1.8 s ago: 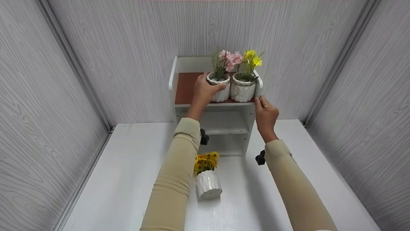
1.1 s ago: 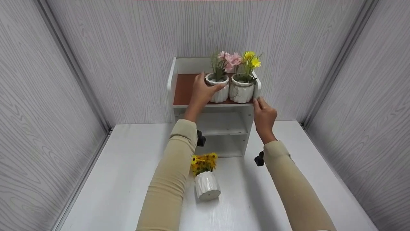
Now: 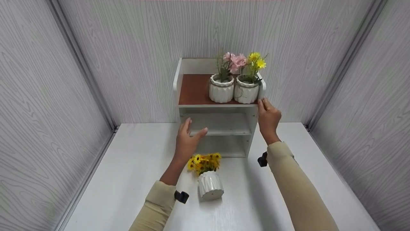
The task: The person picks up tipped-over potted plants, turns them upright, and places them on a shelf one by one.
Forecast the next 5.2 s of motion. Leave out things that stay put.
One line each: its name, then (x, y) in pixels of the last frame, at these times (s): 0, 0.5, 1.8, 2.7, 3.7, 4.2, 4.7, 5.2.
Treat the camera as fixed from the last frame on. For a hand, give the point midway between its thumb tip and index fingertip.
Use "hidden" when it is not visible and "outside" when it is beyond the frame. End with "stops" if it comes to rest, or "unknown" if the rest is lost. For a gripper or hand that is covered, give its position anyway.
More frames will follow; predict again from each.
white pot with yellow sunflowers: (209, 179) (209, 179) (213, 177) (219, 177) (220, 176) (219, 176) (216, 178) (212, 181)
left hand: (195, 120) (193, 159) (207, 174) (210, 174) (210, 176) (209, 177) (204, 181) (200, 186)

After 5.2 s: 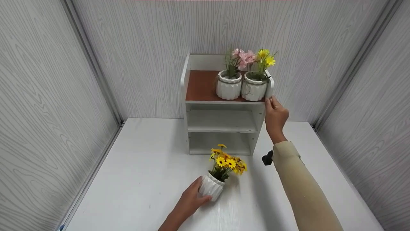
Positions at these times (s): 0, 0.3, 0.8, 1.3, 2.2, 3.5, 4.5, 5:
white pot with yellow sunflowers: (217, 177) (213, 180) (212, 180) (211, 178) (213, 172) (216, 170) (215, 168) (211, 158)
left hand: (204, 182) (202, 186) (201, 187) (202, 183) (205, 175) (213, 168) (212, 167) (207, 158)

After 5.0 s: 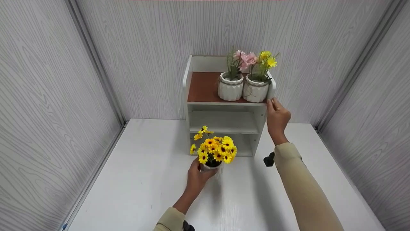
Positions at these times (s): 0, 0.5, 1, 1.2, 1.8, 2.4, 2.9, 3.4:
white pot with yellow sunflowers: (212, 158) (212, 142) (208, 121) (206, 111) (203, 86) (204, 83) (205, 79) (205, 76)
left hand: (209, 159) (209, 143) (205, 120) (203, 111) (199, 85) (201, 81) (201, 78) (201, 75)

